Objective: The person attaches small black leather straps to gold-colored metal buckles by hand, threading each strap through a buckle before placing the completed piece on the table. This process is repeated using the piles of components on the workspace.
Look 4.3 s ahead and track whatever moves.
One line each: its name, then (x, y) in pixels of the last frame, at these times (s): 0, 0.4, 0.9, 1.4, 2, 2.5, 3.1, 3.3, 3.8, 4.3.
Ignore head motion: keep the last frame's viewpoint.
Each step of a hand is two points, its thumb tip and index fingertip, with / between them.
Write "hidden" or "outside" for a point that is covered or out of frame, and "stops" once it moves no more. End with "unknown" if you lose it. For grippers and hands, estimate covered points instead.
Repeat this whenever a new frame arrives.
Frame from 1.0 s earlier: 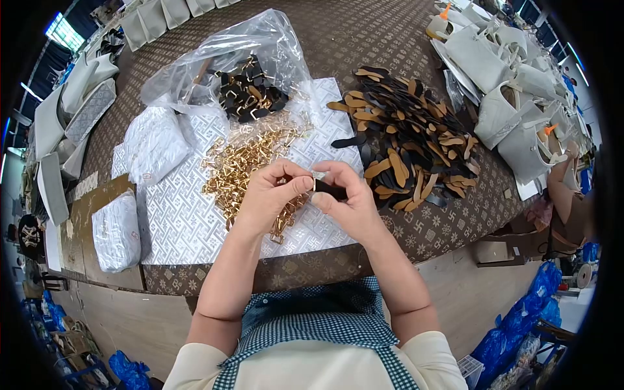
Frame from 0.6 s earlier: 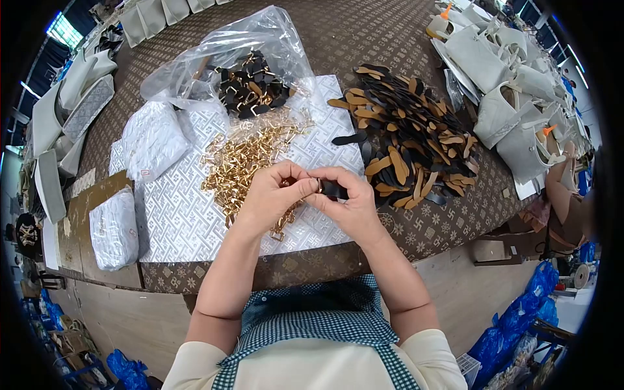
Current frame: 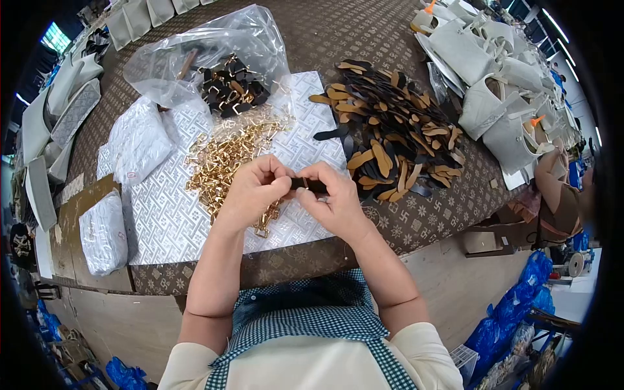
black leather strap: hidden hidden (375, 156) (300, 168) (312, 178) (305, 176) hidden hidden hidden hidden
gold metal buckle: hidden hidden hidden (282, 165) (298, 177) (306, 175) hidden hidden hidden hidden
black leather strap: (329, 135) (329, 135) (329, 135) (329, 135) (329, 135) (329, 135) (325, 141) (322, 144) (307, 154) (314, 147)
left hand: (289, 178)/(285, 180) (223, 127)/(222, 115) (274, 158)/(267, 150) (275, 159)/(279, 163) (293, 174)/(294, 175) (288, 170)/(287, 174) (254, 144)/(244, 130) (275, 188)/(270, 176) (273, 159)/(273, 150) (288, 184)/(289, 173)
right hand: (296, 195)/(302, 178) (358, 160)/(367, 141) (386, 157)/(389, 154) (301, 172)/(299, 155) (296, 188)/(296, 167) (299, 181)/(305, 168) (330, 141)/(330, 131) (326, 143)/(329, 140) (312, 151)/(308, 148) (319, 144)/(314, 140)

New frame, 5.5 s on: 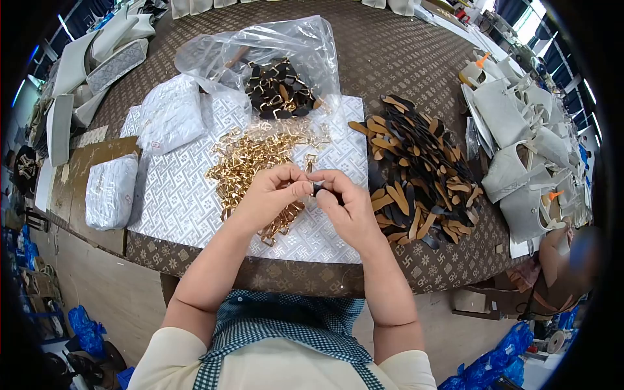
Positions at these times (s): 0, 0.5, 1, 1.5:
left hand: (308, 186)/(307, 188) (308, 190)/(304, 195) (275, 115)/(274, 105) (308, 162)/(306, 154)
right hand: (318, 197)/(314, 180) (310, 203)/(317, 191) (369, 169)/(374, 155) (389, 207)/(388, 196)

